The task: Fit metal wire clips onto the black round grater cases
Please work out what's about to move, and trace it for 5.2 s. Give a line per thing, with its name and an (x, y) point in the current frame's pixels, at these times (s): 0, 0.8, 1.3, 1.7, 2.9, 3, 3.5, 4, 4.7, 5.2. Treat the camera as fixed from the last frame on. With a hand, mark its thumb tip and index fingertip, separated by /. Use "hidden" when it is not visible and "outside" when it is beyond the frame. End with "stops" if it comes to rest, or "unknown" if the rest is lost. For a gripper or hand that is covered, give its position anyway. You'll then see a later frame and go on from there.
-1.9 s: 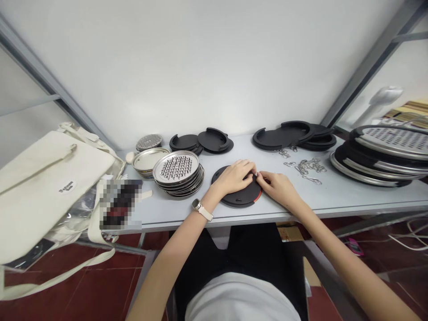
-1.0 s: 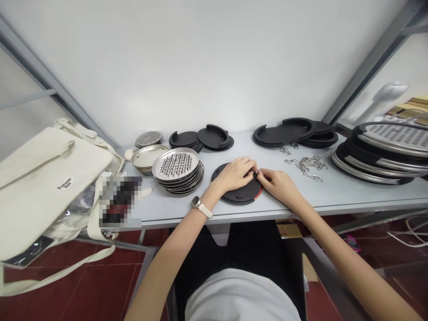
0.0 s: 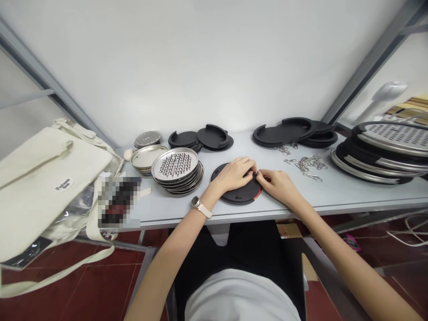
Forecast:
metal wire clip: (256, 173) (255, 172) (255, 172) (255, 170) (258, 173) (268, 176) (267, 169) (259, 172) (259, 172) (271, 172)
left hand: (251, 173)/(255, 173) (251, 172)/(254, 174) (250, 172)/(253, 171) (251, 174)/(255, 172) (256, 177)/(256, 172) (254, 174)/(255, 170) (258, 177)/(258, 170) (258, 178)/(254, 172) (258, 178)/(251, 176) (253, 172)/(249, 170)
right hand: (256, 175)/(260, 184) (256, 174)/(260, 184) (257, 175)/(263, 184) (257, 172)/(260, 181) (262, 174)/(268, 185) (271, 178)/(280, 188) (270, 171)/(273, 180) (262, 171)/(265, 181) (263, 173)/(265, 183) (272, 172)/(280, 183)

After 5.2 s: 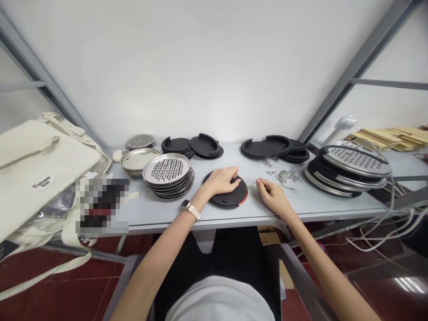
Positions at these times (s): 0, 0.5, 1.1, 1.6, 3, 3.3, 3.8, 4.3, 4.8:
metal wire clip: (255, 182) (250, 181) (243, 182) stops
right hand: (256, 181)/(263, 192) (252, 183)/(259, 193) (246, 183)/(249, 192) (247, 183)/(249, 189) (246, 183)/(248, 191) stops

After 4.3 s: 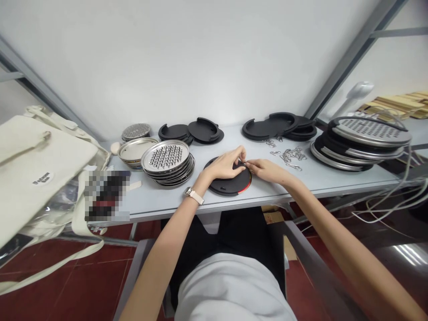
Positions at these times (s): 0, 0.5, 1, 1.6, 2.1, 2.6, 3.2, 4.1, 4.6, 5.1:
left hand: (243, 169)/(246, 160) (243, 169)/(245, 161) (243, 168)/(247, 160) (243, 167)/(246, 159) (245, 172)/(244, 165) (242, 172)/(239, 170) (243, 174)/(239, 171) stops
right hand: (246, 164)/(247, 174) (247, 164)/(248, 174) (249, 167)/(258, 175) (250, 168)/(256, 174) (249, 168)/(255, 177) (249, 169)/(254, 174) (249, 169)/(256, 176) (248, 170)/(254, 176) (247, 169)/(252, 176) (247, 169)/(248, 177)

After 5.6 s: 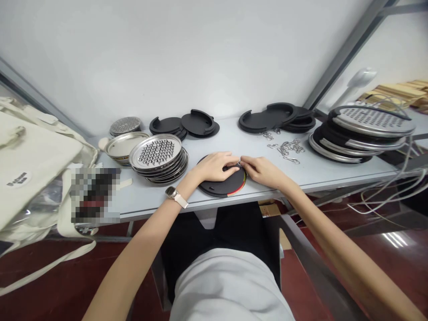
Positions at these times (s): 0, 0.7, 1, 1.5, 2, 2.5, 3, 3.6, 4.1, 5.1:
left hand: (237, 168)/(233, 170) (237, 168)/(229, 169) (236, 168)/(228, 168) (233, 169)/(228, 167) (231, 169)/(227, 167) (232, 169)/(227, 167) (236, 168)/(232, 165) (235, 164)/(233, 165) (234, 164)/(235, 164) (236, 164)/(240, 157)

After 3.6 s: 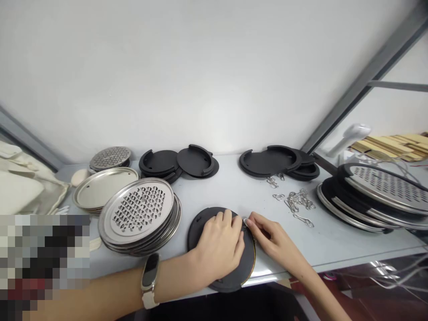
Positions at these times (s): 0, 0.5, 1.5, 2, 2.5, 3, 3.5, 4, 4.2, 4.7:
left hand: (240, 232)/(237, 230) (240, 232)/(239, 228) (242, 233)/(246, 219) (241, 233)/(245, 220) (240, 234)/(245, 218) (240, 233)/(245, 220) (241, 233)/(246, 218) (239, 233)/(245, 222) stops

